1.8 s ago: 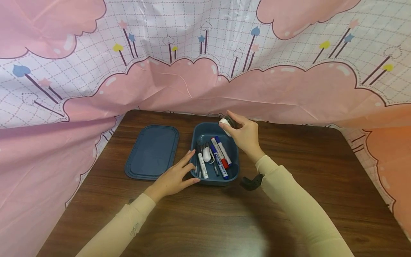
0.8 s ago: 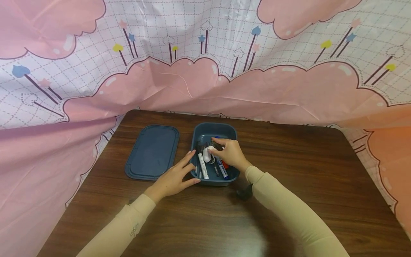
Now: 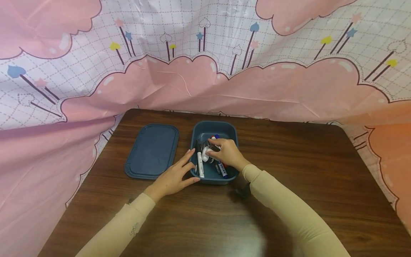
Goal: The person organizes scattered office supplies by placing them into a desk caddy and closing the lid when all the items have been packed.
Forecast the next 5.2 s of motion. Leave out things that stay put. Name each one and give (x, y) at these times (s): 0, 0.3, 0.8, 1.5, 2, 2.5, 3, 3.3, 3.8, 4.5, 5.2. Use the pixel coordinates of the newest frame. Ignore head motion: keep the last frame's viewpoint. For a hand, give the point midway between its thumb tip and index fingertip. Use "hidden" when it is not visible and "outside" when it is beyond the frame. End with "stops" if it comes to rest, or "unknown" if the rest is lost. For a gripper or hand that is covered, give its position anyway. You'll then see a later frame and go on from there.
right hand: (210, 146) (210, 146) (210, 145) (210, 144) (212, 141) (211, 140) (214, 140) (217, 140) (224, 136) (234, 143) (237, 163)

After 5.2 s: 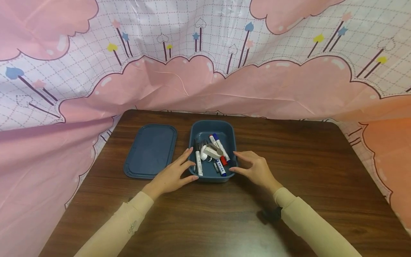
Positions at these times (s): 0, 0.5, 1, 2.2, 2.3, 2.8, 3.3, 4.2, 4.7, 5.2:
right hand: (234, 160) (232, 169) stops

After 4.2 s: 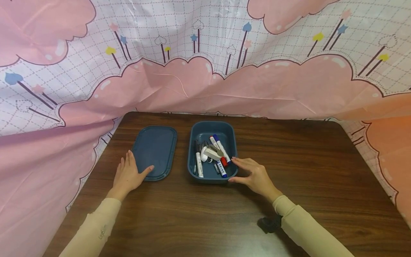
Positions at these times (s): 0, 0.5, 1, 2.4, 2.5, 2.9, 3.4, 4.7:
blue plastic lid: (152, 153) (152, 153) (153, 153) (152, 153) (152, 154) (155, 151) (155, 149) (161, 133)
left hand: (145, 158) (146, 162) (147, 162) (146, 162) (146, 161) (148, 156) (149, 154) (153, 137)

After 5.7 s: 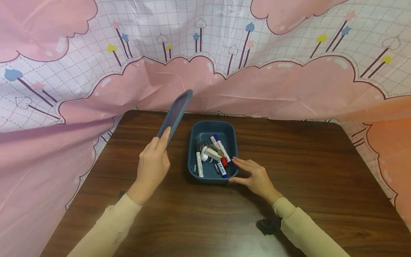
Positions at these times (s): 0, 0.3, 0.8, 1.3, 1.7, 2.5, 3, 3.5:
blue plastic lid: (173, 123) (172, 132) (182, 134) (189, 136) (193, 139) (198, 139) stops
left hand: (169, 137) (177, 142) (191, 143) (202, 145) (207, 149) (214, 150) stops
right hand: (233, 170) (233, 170) (233, 170) (233, 171) (233, 170) (232, 167) (227, 161) (223, 153)

